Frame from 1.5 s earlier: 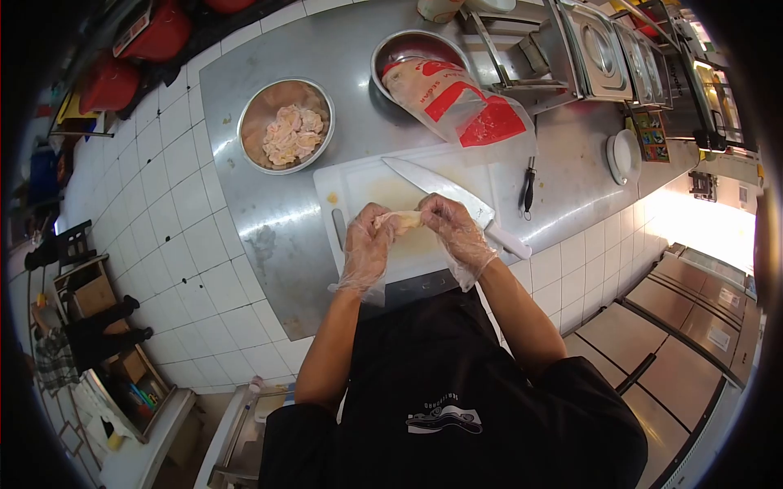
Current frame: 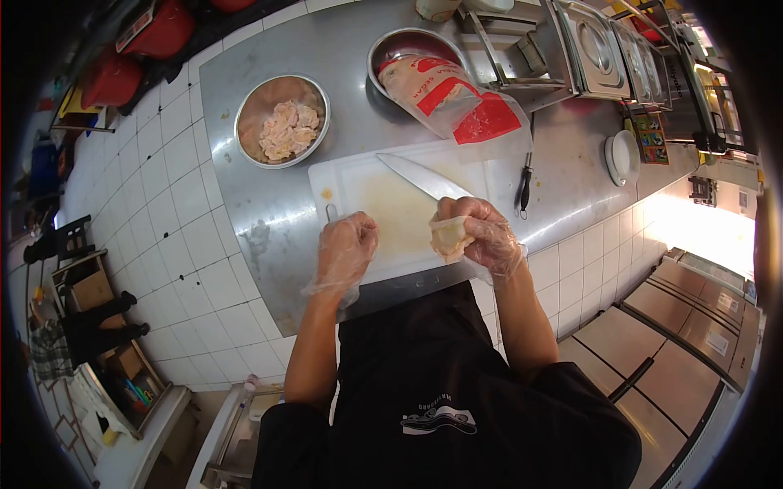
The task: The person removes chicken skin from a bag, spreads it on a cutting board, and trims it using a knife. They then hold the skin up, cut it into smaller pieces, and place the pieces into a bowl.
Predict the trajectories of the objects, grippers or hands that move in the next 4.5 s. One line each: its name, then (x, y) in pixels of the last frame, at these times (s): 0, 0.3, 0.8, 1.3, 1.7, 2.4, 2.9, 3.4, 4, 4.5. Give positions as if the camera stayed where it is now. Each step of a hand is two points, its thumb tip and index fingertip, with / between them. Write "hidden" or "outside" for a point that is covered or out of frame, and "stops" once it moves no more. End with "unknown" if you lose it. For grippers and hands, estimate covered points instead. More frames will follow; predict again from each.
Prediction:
piece of raw chicken skin: (449, 238) (425, 238) (425, 244) (440, 260) (424, 254) (431, 228) (416, 234) (415, 232) (412, 205) (399, 214)
left hand: (377, 235)/(372, 227) (416, 243)/(415, 231) (390, 233)/(387, 230) (413, 248)/(414, 237) (404, 252)/(395, 247) (390, 238)/(389, 253) (425, 242)/(414, 215) (398, 218)/(398, 214) (374, 208)/(377, 209) (379, 246)/(381, 246)
right hand: (475, 220)/(460, 229) (434, 215)/(426, 223) (447, 212)/(438, 228) (442, 255)/(429, 254) (448, 244)/(437, 242) (480, 196)/(469, 191) (417, 215)/(414, 237) (426, 240)/(433, 248) (461, 186)/(447, 198) (443, 234)/(436, 231)

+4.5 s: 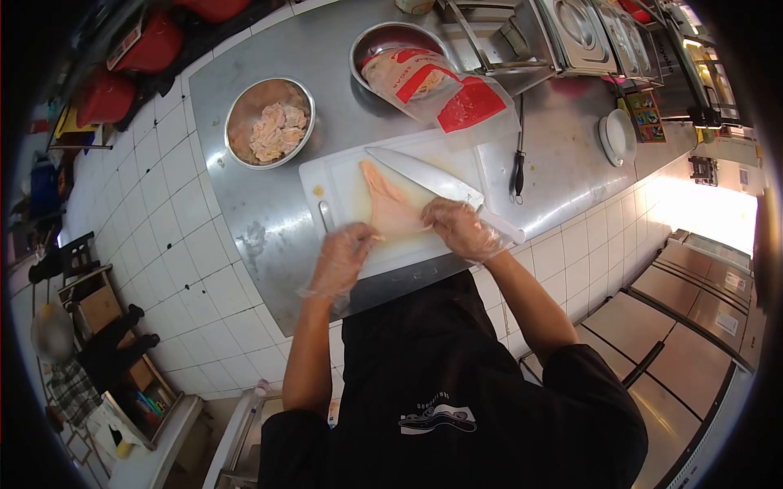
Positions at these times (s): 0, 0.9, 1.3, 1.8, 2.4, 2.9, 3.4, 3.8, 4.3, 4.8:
piece of raw chicken skin: (390, 205) (423, 225) (433, 249) (402, 275) (397, 221) (402, 212) (399, 212) (407, 224) (403, 233) (418, 230)
left hand: (372, 239)/(375, 239) (420, 236)/(415, 228) (421, 262)/(412, 253) (394, 292)/(385, 286) (381, 200)/(376, 195) (369, 184)/(370, 180) (359, 195)/(363, 185) (406, 233)/(402, 216) (401, 234)/(395, 225) (408, 249)/(401, 255)
right hand: (437, 223)/(429, 221) (438, 225)/(428, 225) (447, 233)/(444, 231) (410, 282)/(414, 273) (411, 206)/(414, 200) (432, 199)/(434, 195) (433, 202)/(435, 195) (413, 211)/(414, 211) (405, 208)/(404, 208) (421, 198)/(421, 199)

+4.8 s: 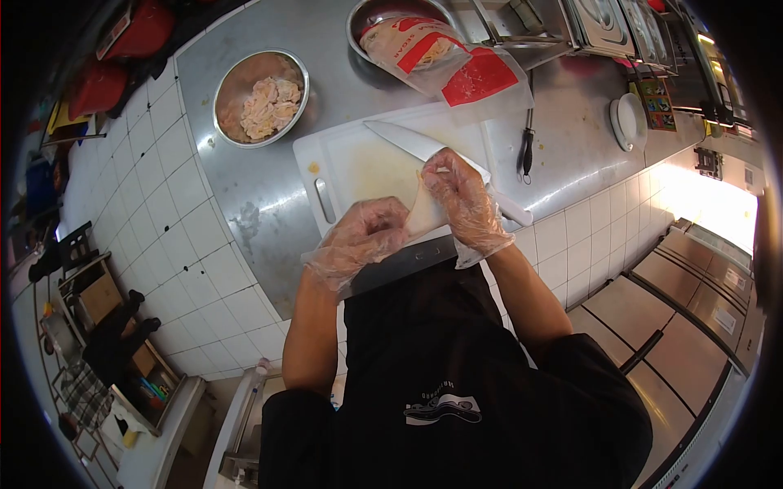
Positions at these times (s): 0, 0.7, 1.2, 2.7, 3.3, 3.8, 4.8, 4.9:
piece of raw chicken skin: (421, 213) (419, 217) (412, 230) (396, 198) (385, 188) stops
large chef's knife with white handle: (438, 152) (438, 152) (438, 152) (478, 174) (524, 184) (548, 188) (535, 188) (534, 185)
left hand: (411, 235)/(402, 239) (376, 224)/(390, 231) (378, 238)/(372, 241) (414, 193)/(411, 150) (432, 207)/(423, 175) (438, 203)/(431, 196) (432, 207)/(433, 200) (437, 208)/(435, 204)
right hand: (425, 177)/(424, 178) (437, 168)/(439, 170) (442, 187)/(443, 187) (496, 204)/(499, 178) (492, 201)/(497, 186) (508, 204)/(513, 189) (499, 194)/(498, 186) (497, 191)/(497, 183)

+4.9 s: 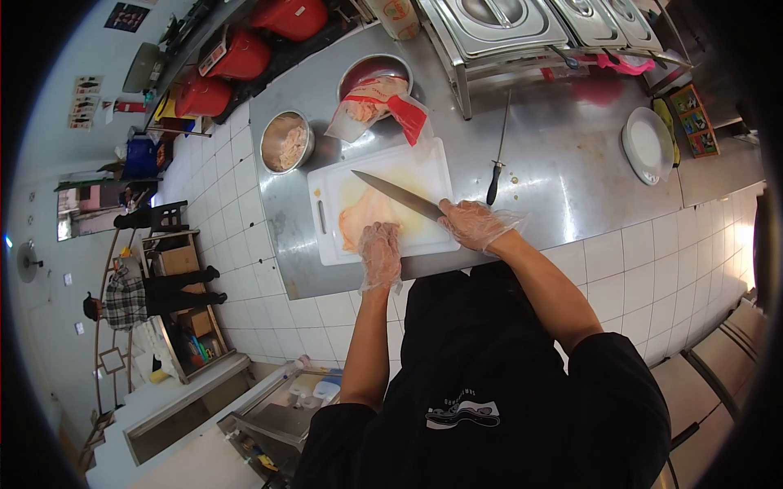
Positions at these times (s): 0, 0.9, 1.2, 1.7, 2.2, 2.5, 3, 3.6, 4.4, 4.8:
large chef's knife with white handle: (422, 207) (418, 195) (407, 206) (374, 208) (370, 205) (370, 204) (372, 204) (371, 201) (372, 202) (377, 207)
left hand: (394, 232)/(395, 229) (382, 206)/(376, 181) (287, 172)/(280, 160) (361, 157)/(344, 132) (360, 157)/(346, 134) (358, 156)/(344, 134) (360, 156)/(344, 136) (359, 156)/(341, 132) (357, 156)/(342, 135) (362, 161)/(354, 152)
right hand: (441, 221)/(452, 215) (443, 218)/(447, 209) (433, 231)/(432, 220) (408, 225)/(408, 216) (404, 226)/(405, 218) (404, 226)/(404, 218) (404, 224)/(404, 217) (405, 225)/(400, 211) (408, 223)/(405, 213) (411, 227)/(407, 216)

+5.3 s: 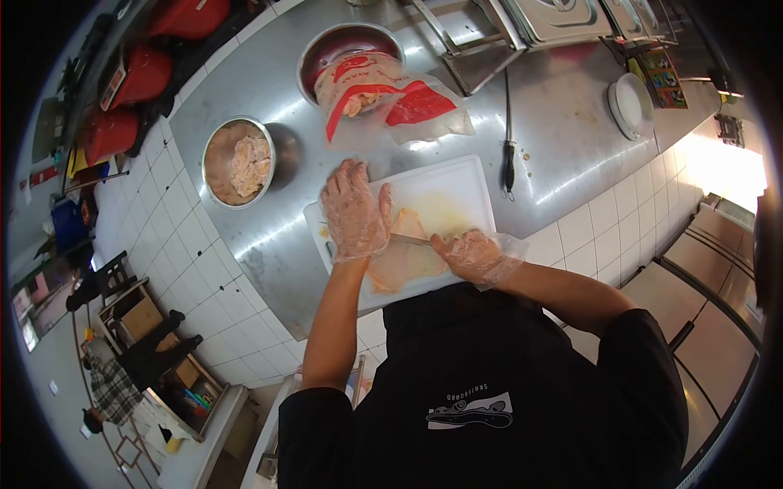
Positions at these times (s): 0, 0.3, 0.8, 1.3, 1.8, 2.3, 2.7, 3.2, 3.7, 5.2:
piece of raw chicken skin: (401, 257) (401, 257) (401, 257) (401, 257) (401, 257) (401, 257) (401, 257) (411, 253) (413, 252) (394, 271)
large chef's knife with white handle: (411, 241) (424, 242) (402, 238) (409, 240) (392, 237) (403, 239) (403, 238) (527, 262) (522, 246) (470, 278)
left hand: (386, 187)/(363, 164) (401, 193)/(373, 165) (378, 181)/(350, 153) (385, 189)/(357, 160) (371, 183)/(344, 156) (380, 181)/(351, 154) (377, 181)/(352, 154) (398, 234)/(385, 214) (409, 226)/(402, 224) (349, 265)/(342, 250)
right hand: (453, 255)/(437, 236) (460, 256)/(453, 243) (441, 253)/(432, 238) (444, 254)/(437, 240) (428, 250)/(425, 238) (437, 250)/(428, 233) (435, 248)/(428, 233) (556, 280)/(560, 272) (556, 265)/(562, 261) (471, 311)/(477, 310)

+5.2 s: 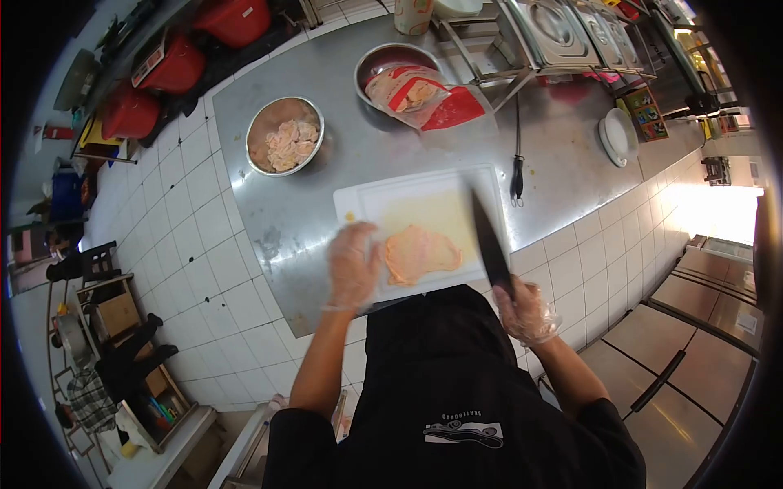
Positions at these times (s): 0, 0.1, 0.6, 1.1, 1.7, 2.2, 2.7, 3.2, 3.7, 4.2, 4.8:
large chef's knife with white handle: (493, 257) (491, 265) (480, 293) (449, 272) (437, 256) (438, 257) (438, 246) (437, 257) (435, 249) (438, 254) (437, 263)
left hand: (377, 244)/(372, 227) (414, 271)/(414, 250) (403, 296)/(391, 273) (461, 230)/(461, 217) (474, 211)/(480, 192) (473, 215)/(484, 179) (476, 207)/(486, 170) (476, 217)/(488, 182) (474, 209)/(483, 176) (479, 212)/(488, 176) (475, 218)/(485, 185)
right hand: (495, 289)/(499, 289) (500, 303)/(503, 303) (493, 327)/(497, 321) (460, 311)/(464, 299) (436, 297)/(444, 283) (431, 296)/(442, 277) (433, 285)/(440, 275) (428, 305)/(440, 281) (430, 287)/(440, 274) (435, 293)/(442, 284) (431, 303)/(440, 289)

